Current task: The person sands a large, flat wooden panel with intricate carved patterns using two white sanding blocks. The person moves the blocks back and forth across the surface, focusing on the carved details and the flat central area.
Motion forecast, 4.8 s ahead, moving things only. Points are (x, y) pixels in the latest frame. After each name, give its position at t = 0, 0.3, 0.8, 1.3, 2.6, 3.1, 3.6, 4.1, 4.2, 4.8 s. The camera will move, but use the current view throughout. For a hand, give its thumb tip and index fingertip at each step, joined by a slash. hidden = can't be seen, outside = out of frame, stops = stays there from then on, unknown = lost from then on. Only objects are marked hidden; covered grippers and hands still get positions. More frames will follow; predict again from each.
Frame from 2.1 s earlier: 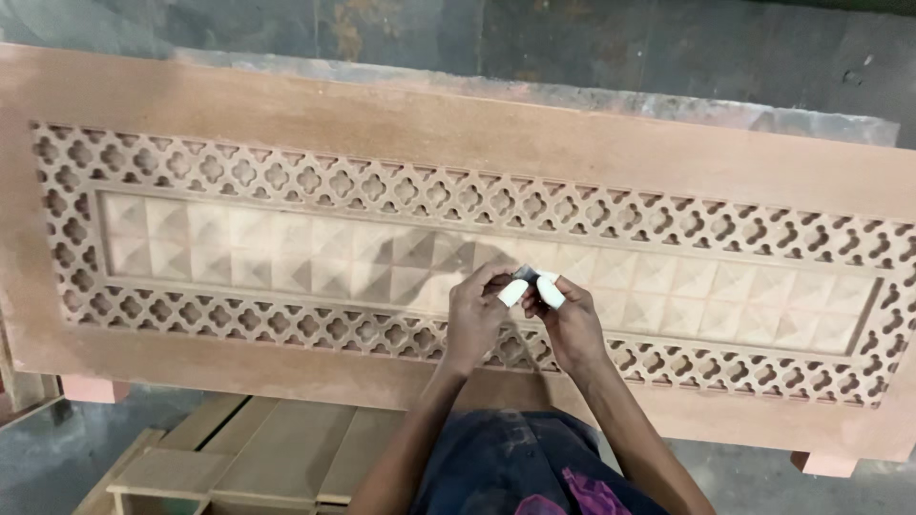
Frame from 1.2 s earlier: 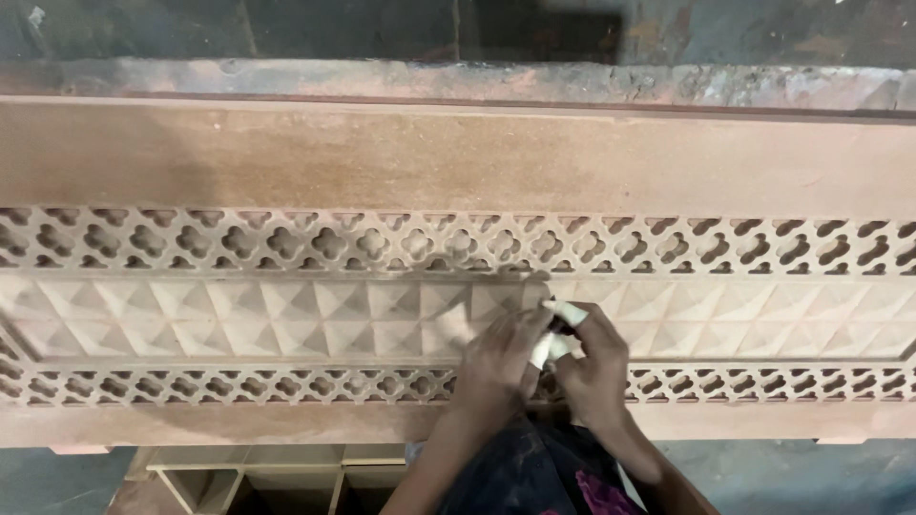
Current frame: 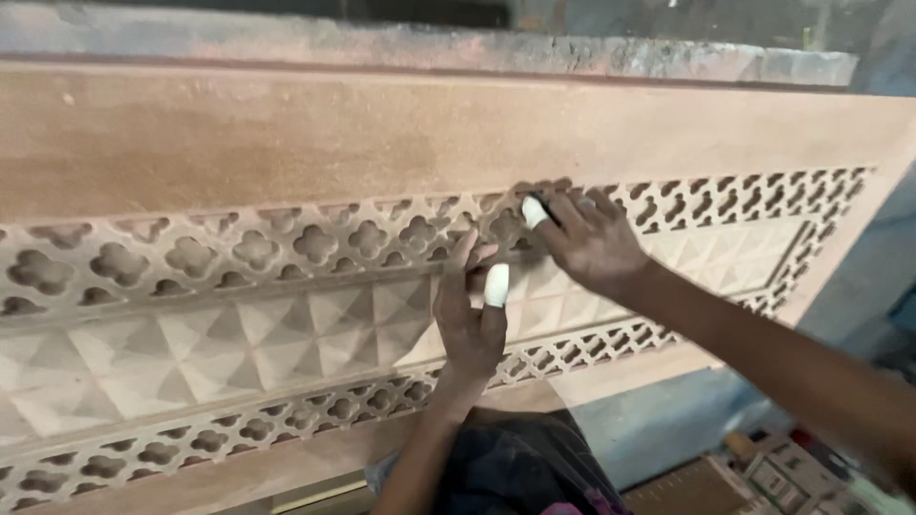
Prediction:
small dark folded sandpaper: (532, 197) (536, 191) (533, 193) (571, 191) (574, 191) (568, 187) (573, 190) (571, 183) (577, 189) (608, 185)
left hand: (499, 271)/(471, 230) (483, 286)/(462, 243) (473, 298)/(455, 255) (506, 227)/(501, 183) (507, 228)/(503, 185) (509, 221)/(501, 182) (525, 222)/(514, 188) (512, 227)/(512, 192) (512, 224)/(508, 184) (514, 211)/(505, 178)
right hand: (554, 230)/(526, 219) (549, 212)/(538, 191) (570, 220)/(551, 199) (600, 210)/(581, 208) (578, 215)/(570, 208) (582, 203)/(576, 192) (596, 230)/(579, 217) (594, 203)/(578, 197) (591, 205)/(581, 175) (609, 205)/(603, 195)

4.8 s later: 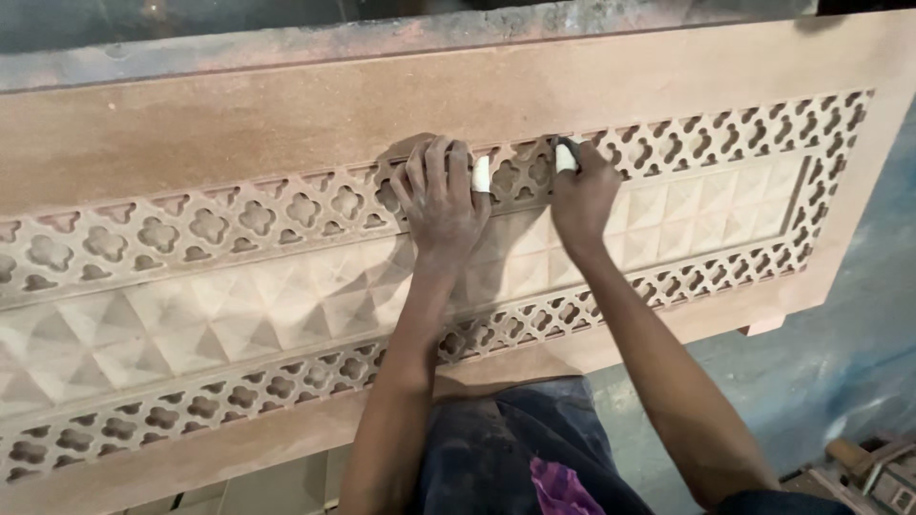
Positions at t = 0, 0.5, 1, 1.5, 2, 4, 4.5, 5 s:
small dark folded sandpaper: (567, 143) (559, 137) (558, 142) (560, 143) (570, 143) (589, 131) (607, 132) (584, 133)
left hand: (475, 173)/(459, 143) (476, 171)/(460, 143) (480, 167)/(460, 143) (476, 175)/(464, 147) (482, 170)/(468, 144) (557, 183)/(556, 146) (570, 175)/(557, 140) (543, 159)/(545, 139)
right hand: (571, 162)/(565, 153) (565, 167)/(561, 144) (576, 170)/(566, 156) (587, 165)/(570, 143) (596, 141)/(575, 155) (618, 154)/(600, 144) (618, 147)/(607, 138) (574, 152)/(580, 136)

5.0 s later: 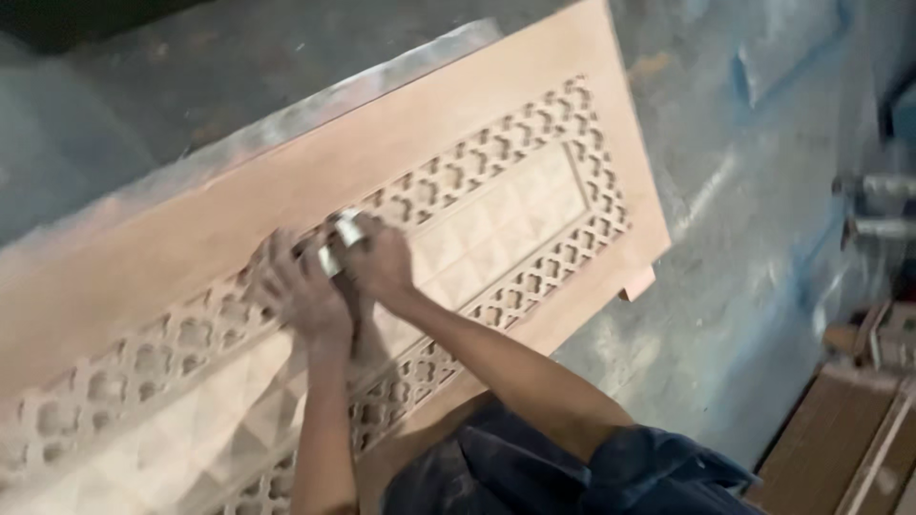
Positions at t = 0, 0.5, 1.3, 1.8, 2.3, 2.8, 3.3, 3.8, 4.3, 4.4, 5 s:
small dark folded sandpaper: (338, 219) (325, 220) (385, 192) (421, 176) (388, 182) (398, 179) (401, 173) (424, 157) stops
left hand: (317, 255)/(309, 238) (323, 253)/(312, 238) (326, 253)/(307, 239) (325, 261)/(300, 232) (324, 260)/(300, 232) (331, 261)/(303, 229) (336, 259)/(304, 227) (331, 263)/(300, 224) (331, 261)/(304, 226) (331, 262)/(301, 227) (324, 259)/(298, 225)
right hand: (335, 239)/(339, 222) (336, 244)/(335, 229) (329, 241)/(322, 226) (427, 189)/(420, 181) (387, 202)/(397, 191) (398, 190)/(391, 177) (421, 184)/(412, 185) (436, 162)/(428, 158) (439, 171)/(435, 165) stops

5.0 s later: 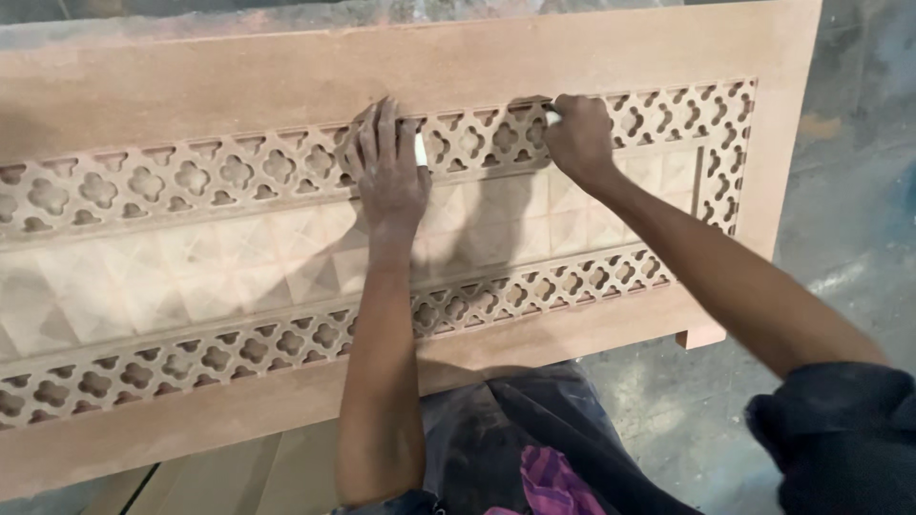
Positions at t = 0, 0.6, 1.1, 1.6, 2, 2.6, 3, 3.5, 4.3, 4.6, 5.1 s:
small dark folded sandpaper: (548, 109) (551, 96) (585, 105) (583, 109) (586, 112) (598, 124) (530, 131) (510, 105) (507, 86) (506, 80) (508, 90)
left hand: (415, 165)/(408, 120) (410, 155)/(402, 112) (413, 167)/(409, 127) (417, 168)/(411, 125) (413, 169)/(408, 127) (417, 164)/(408, 120) (418, 164)/(406, 120) (439, 169)/(403, 130) (453, 173)/(411, 145) (453, 171)/(413, 144) (454, 170)/(414, 135)
right hand: (557, 125)/(556, 123) (589, 97)/(580, 98) (600, 122)/(591, 113) (605, 131)/(597, 117) (616, 125)/(603, 117) (598, 125)/(585, 117) (537, 123)/(532, 113) (519, 104)/(520, 80) (500, 106)/(494, 94) (518, 84)/(507, 74) (511, 110)/(507, 91)

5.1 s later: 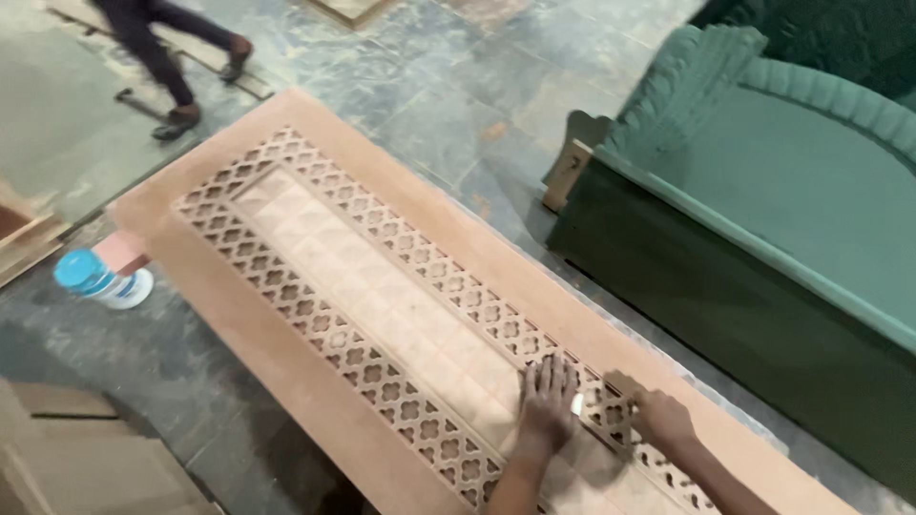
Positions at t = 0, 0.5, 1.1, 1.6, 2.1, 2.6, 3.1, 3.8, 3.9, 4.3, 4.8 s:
small dark folded sandpaper: (633, 401) (631, 406) (619, 396) (609, 387) (609, 382) (606, 377) (602, 372) (589, 365) (593, 369) (618, 361) (574, 355)
right hand: (627, 414)/(632, 404) (631, 417)/(627, 404) (596, 395)/(599, 378) (610, 395)/(608, 383) (602, 400)/(609, 383) (604, 402)/(609, 387) (606, 383)/(607, 375) (587, 369)/(592, 367) (593, 372)/(594, 367) (621, 363)/(624, 361) (575, 361)/(580, 355)

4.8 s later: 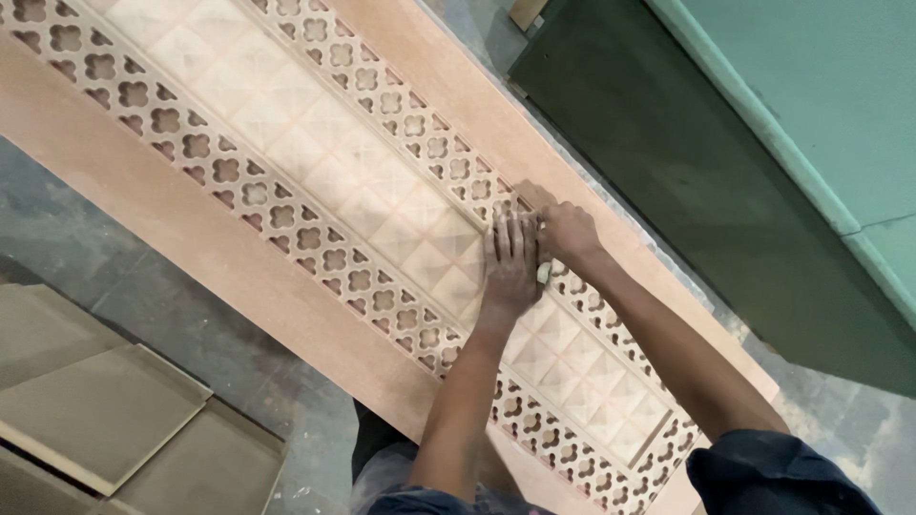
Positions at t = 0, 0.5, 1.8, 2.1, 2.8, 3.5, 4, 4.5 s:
small dark folded sandpaper: (541, 222) hidden (526, 198) (534, 206) (509, 179) hidden hidden (515, 187)
left hand: (549, 259)/(527, 221) (545, 261)/(525, 223) (510, 268)/(498, 222) (478, 205)/(447, 171) (482, 188)/(449, 159) stops
right hand: (542, 229)/(548, 222) (537, 219)/(545, 217) (523, 200)/(531, 206) (532, 204)/(539, 211) (510, 184)/(515, 183) (512, 189)/(517, 186) (482, 181)/(503, 182) (522, 183)/(523, 194)

